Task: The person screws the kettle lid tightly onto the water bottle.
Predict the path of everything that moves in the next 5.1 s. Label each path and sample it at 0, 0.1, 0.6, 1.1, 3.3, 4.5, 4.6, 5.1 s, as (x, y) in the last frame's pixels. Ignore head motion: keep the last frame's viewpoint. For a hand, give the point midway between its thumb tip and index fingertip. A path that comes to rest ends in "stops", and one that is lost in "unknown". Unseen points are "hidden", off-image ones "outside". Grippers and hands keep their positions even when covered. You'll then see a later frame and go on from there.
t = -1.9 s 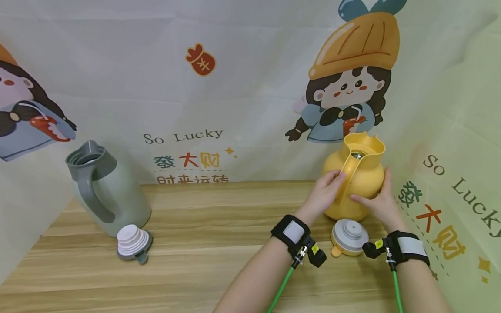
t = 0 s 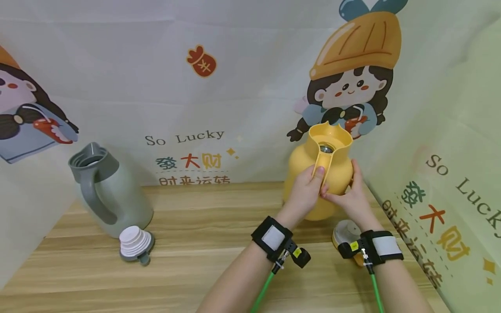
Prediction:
yellow thermos kettle: (320, 171) (315, 170) (290, 181) (275, 208) (269, 232) stops
left hand: (314, 173) (312, 173) (296, 194) (281, 223) (271, 257) stops
right hand: (326, 175) (323, 173) (302, 185) (287, 208) (283, 234) (322, 225) stops

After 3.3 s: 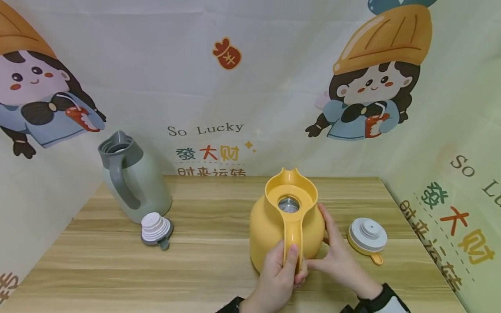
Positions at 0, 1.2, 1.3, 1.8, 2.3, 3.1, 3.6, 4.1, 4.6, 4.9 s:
yellow and white kettle lid: (367, 237) (362, 235) (362, 235) (362, 234) (357, 219) (358, 178) (331, 169) (302, 181) (293, 188) (293, 190)
right hand: (300, 228) (338, 222) (339, 222) (341, 221) (341, 206) (347, 170) (326, 167) (296, 176) (287, 188) (286, 190)

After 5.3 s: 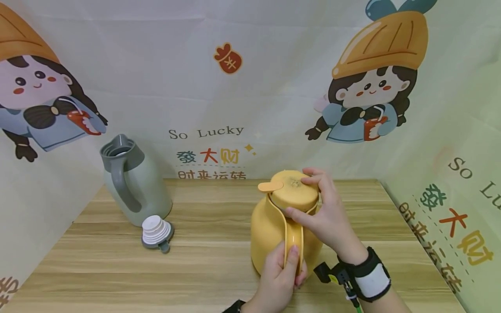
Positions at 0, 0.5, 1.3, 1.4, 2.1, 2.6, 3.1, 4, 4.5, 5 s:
right hand: (286, 194) (289, 191) (275, 189) (270, 189) (265, 184) (263, 182) (262, 193) (261, 182) (267, 183) (271, 184)

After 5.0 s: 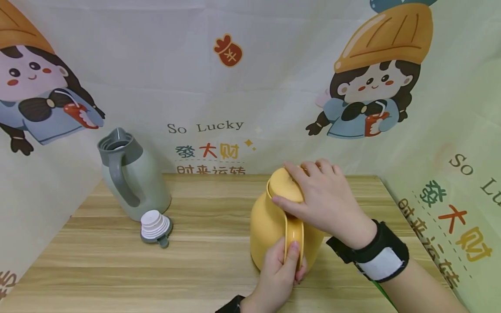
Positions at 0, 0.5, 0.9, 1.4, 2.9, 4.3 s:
right hand: (272, 180) (265, 191) (268, 190) (265, 187) (271, 186) (268, 176)

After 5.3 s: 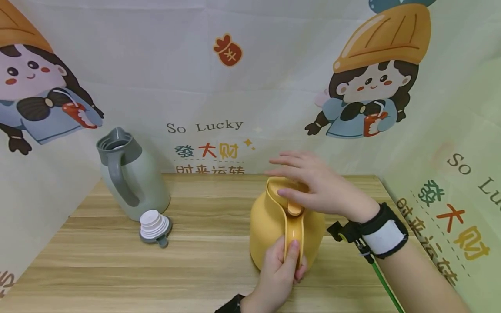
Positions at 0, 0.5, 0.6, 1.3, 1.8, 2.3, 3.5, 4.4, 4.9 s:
right hand: (265, 181) (264, 184) (263, 182) (269, 176) (276, 177) (261, 189) (263, 177) (265, 190) (262, 184)

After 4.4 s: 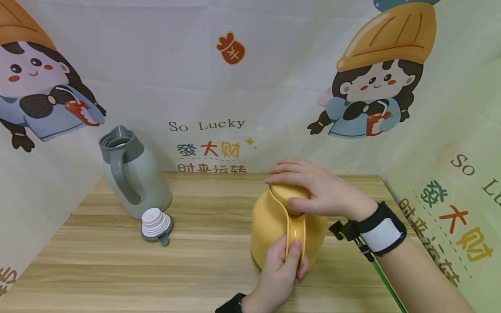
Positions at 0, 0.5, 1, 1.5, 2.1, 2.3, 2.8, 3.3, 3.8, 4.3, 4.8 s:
right hand: (268, 189) (265, 183) (271, 180) (275, 180) (268, 191) (270, 190) (268, 186) (268, 181) (271, 179) (277, 184) (275, 185)

